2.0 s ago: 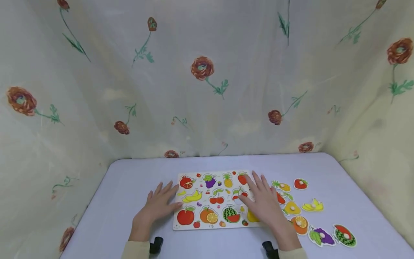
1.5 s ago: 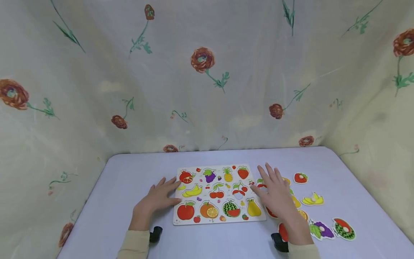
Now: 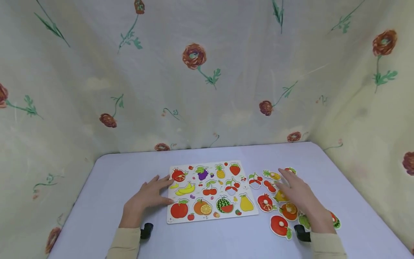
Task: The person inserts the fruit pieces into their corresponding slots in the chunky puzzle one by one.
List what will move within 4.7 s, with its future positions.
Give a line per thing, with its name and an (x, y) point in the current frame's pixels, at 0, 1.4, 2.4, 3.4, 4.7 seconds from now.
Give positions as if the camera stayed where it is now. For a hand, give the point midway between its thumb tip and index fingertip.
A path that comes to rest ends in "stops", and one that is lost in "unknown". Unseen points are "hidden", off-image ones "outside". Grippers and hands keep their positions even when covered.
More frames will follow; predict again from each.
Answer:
yellow pear puzzle piece: (281, 196) (281, 196) (280, 195) (279, 192) (269, 193)
right hand: (279, 173) (287, 180) (282, 193) (283, 191) (271, 191)

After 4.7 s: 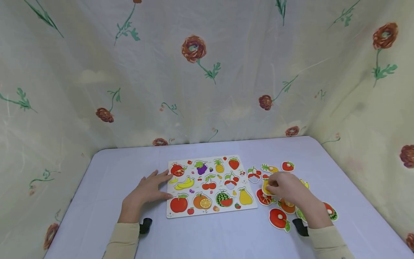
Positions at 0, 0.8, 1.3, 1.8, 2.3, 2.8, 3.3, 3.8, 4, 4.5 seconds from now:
yellow pear puzzle piece: (268, 188) (254, 193) (248, 196) stops
right hand: (270, 185) (257, 190) (253, 193) (250, 193) (248, 192) (249, 194) (250, 192) (259, 188) (264, 185) (267, 183)

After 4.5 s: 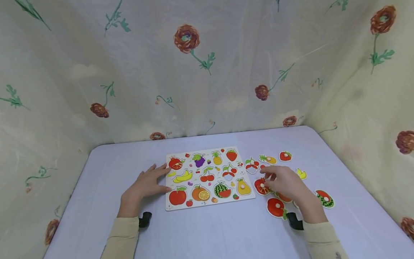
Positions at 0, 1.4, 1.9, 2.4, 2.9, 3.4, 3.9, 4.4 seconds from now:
red pomegranate puzzle piece: (262, 186) (261, 187) (261, 186) (259, 185) (255, 181) (244, 174) (233, 172) (218, 171)
right hand: (265, 175) (264, 182) (264, 181) (264, 180) (260, 177) (250, 171) (239, 170) (226, 168)

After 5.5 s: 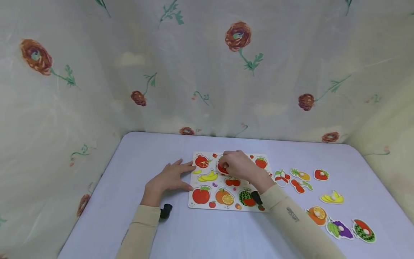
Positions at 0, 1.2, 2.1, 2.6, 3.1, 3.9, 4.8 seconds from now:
red pomegranate puzzle piece: (223, 168) (204, 162) stops
right hand: (229, 166) (212, 161) (208, 159) (207, 159) (207, 158) (207, 159) (216, 160)

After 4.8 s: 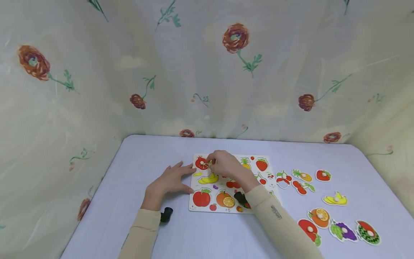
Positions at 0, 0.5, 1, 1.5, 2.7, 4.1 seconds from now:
right hand: (216, 162) (226, 163) (239, 162) (256, 158) (281, 170) (286, 174)

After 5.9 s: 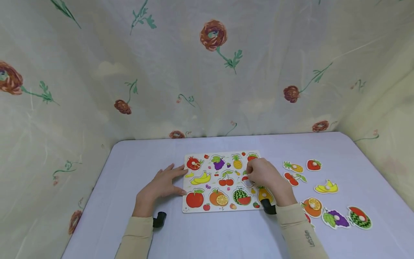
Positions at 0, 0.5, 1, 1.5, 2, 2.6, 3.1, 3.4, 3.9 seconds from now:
right hand: (253, 173) (253, 173) (253, 173) (255, 171) (267, 168) (284, 167) (294, 171) (294, 171) (291, 169)

